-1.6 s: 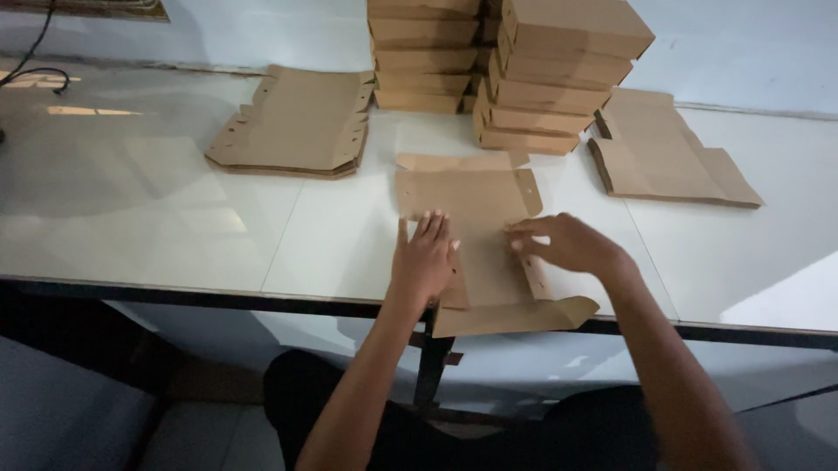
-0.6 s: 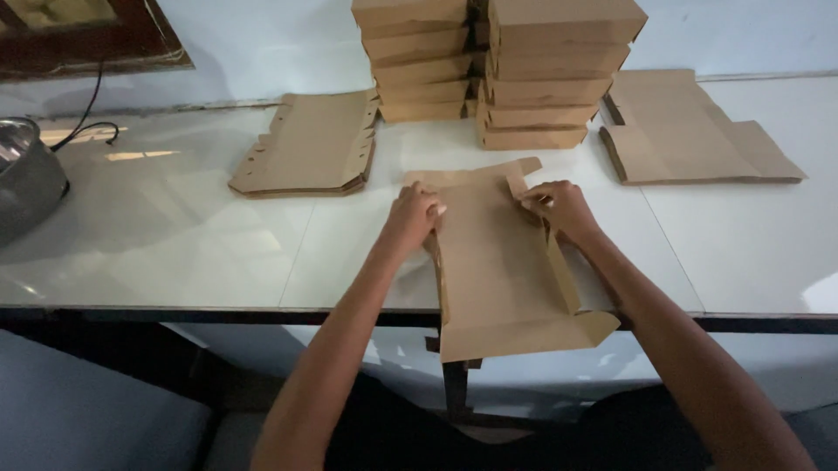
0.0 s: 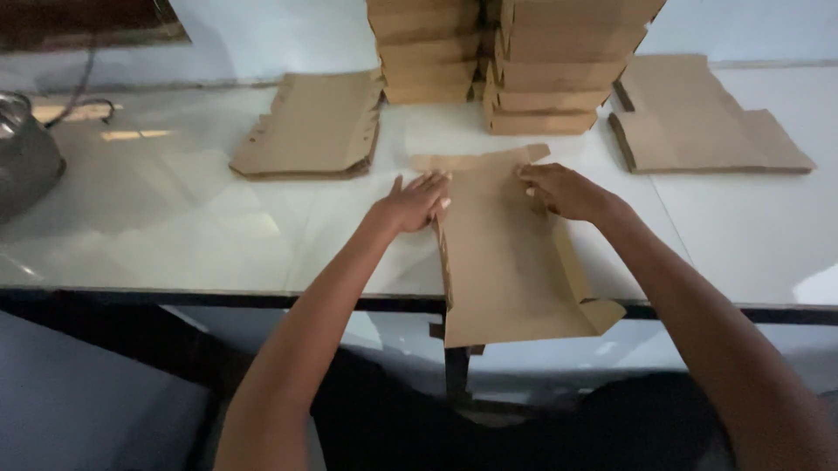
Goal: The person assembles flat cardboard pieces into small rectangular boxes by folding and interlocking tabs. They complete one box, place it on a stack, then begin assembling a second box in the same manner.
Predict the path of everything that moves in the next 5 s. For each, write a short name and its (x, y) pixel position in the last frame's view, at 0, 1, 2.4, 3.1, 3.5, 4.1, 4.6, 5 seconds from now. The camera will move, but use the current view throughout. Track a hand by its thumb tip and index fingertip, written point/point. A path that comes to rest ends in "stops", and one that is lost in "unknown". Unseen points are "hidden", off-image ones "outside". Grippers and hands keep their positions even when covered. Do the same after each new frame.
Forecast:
brown cardboard box blank: (504, 246) (499, 239) (485, 246) (467, 241) (471, 238) (464, 242) (460, 242) (451, 239)
left hand: (441, 209)/(445, 182) (460, 180)/(447, 158) (409, 281)/(412, 273) (435, 305)/(427, 272) (438, 312)/(435, 277) (442, 321)/(446, 294) (444, 315)/(449, 295) (439, 303)/(434, 284)
right hand: (532, 194)/(515, 174) (520, 177)/(511, 154) (455, 334)/(422, 322) (456, 327)/(446, 322) (462, 331)/(453, 294) (458, 328)/(448, 307) (452, 339)/(443, 298) (453, 347)/(451, 290)

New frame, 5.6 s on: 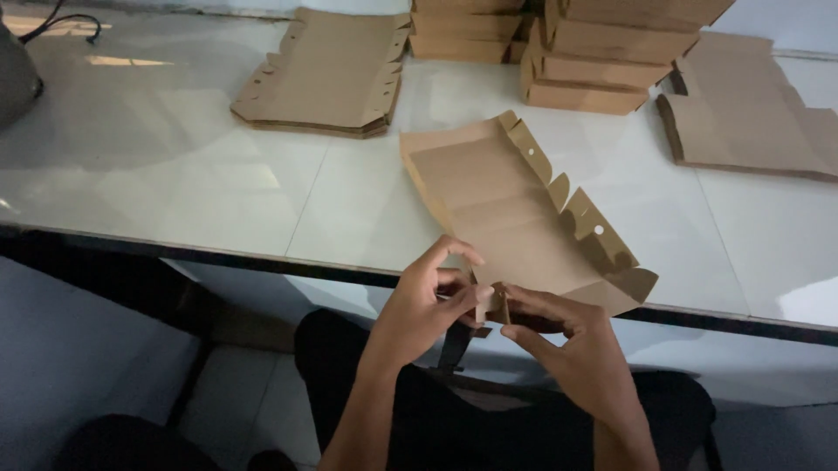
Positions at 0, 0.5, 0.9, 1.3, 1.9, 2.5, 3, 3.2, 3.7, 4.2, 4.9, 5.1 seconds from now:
brown cardboard box blank: (511, 213) (516, 214) (518, 211) (517, 209) (519, 207) (503, 198) (504, 200) (515, 201) (516, 200) (515, 208) (521, 209) (524, 207)
left hand: (495, 286)/(481, 272) (499, 280)/(486, 267) (498, 302)/(495, 271) (497, 302)/(496, 277) (508, 287)/(496, 264) (596, 357)/(595, 310) (559, 300)/(561, 312) (548, 305)/(548, 321) (549, 302)/(543, 300) (549, 303)/(552, 283) (567, 320)/(558, 284) (569, 311)/(554, 279)
right hand: (501, 331)/(501, 284) (515, 321)/(510, 280) (518, 318)/(506, 286) (503, 323)/(502, 294) (489, 309)/(493, 275) (577, 265)/(546, 273) (571, 263)/(564, 294) (572, 274)/(570, 290) (562, 295)/(563, 281) (559, 305)/(572, 283) (555, 304)/(570, 281) (563, 304)/(570, 279)

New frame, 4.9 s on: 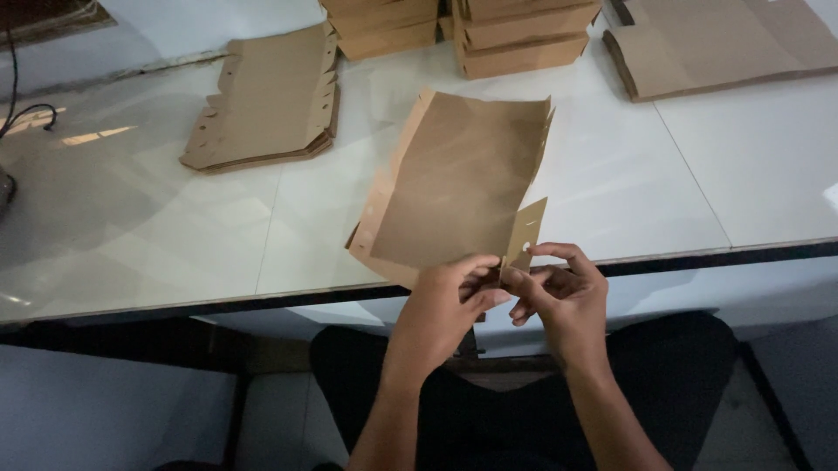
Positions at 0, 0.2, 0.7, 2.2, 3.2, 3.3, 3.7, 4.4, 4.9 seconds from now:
brown cardboard box blank: (453, 191) (454, 189) (462, 187) (414, 196) (393, 189) (393, 187) (410, 184) (405, 177) (418, 184)
left hand: (513, 293)/(504, 257) (513, 284)/(500, 253) (517, 285)/(510, 255) (501, 272)/(477, 196) (325, 257)/(308, 222) (331, 250)/(302, 214) (358, 226)/(365, 223) (340, 187)/(345, 158) (360, 187)/(347, 153)
right hand: (512, 276)/(524, 249) (519, 275)/(522, 248) (519, 284)/(521, 254) (491, 246)/(489, 219) (330, 182)/(344, 194) (335, 181)/(334, 175) (361, 212)/(365, 211) (355, 229)/(342, 208) (451, 220)/(446, 168)

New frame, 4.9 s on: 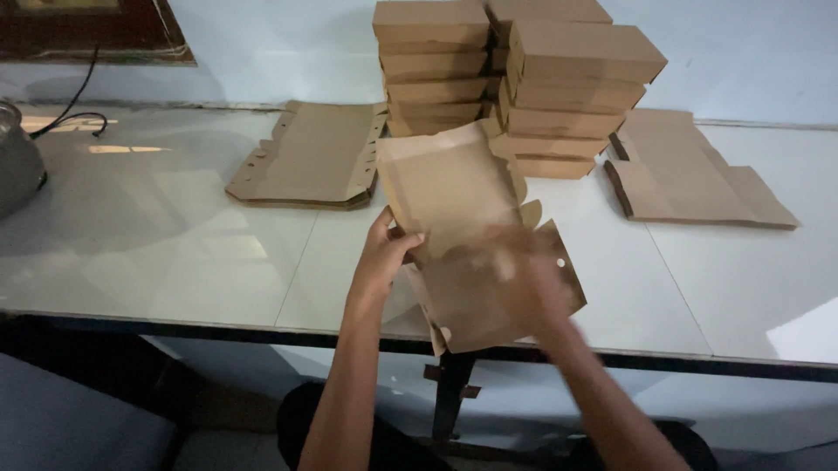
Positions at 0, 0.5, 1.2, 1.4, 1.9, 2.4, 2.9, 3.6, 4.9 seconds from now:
brown cardboard box blank: (469, 238) (483, 235) (466, 248) (468, 250) (504, 273) (482, 293) (482, 267) (471, 288) (482, 285)
left hand: (424, 230)/(413, 202) (457, 234)/(428, 192) (424, 230)/(413, 215) (423, 231)/(412, 215) (446, 233)/(390, 196) (576, 289)/(551, 301) (561, 287)/(560, 284) (532, 322)/(519, 284) (527, 314)/(522, 282)
right hand: (491, 272)/(492, 230) (524, 240)/(524, 217) (551, 261)/(536, 242) (557, 259)/(544, 232) (585, 255)/(584, 252) (570, 302)/(579, 287) (552, 314)/(564, 291) (576, 317)/(587, 297) (569, 324)/(581, 317)

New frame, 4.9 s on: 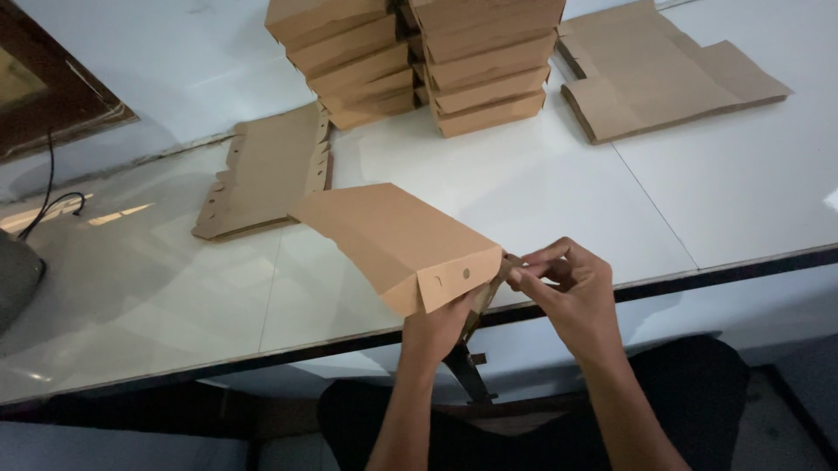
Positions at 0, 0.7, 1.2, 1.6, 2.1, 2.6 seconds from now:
brown cardboard box blank: (416, 259) (419, 249) (461, 251) (476, 222) (500, 219) (517, 229)
left hand: (471, 276)/(461, 243) (482, 259)/(465, 216) (429, 263)/(438, 254) (403, 258)/(408, 252) (417, 275)/(420, 244) (442, 316)/(422, 276)
right hand: (512, 274)/(524, 264) (493, 266)/(509, 227) (538, 226)/(508, 205) (519, 177)/(524, 202) (448, 266)/(448, 250) (458, 247)/(465, 264)

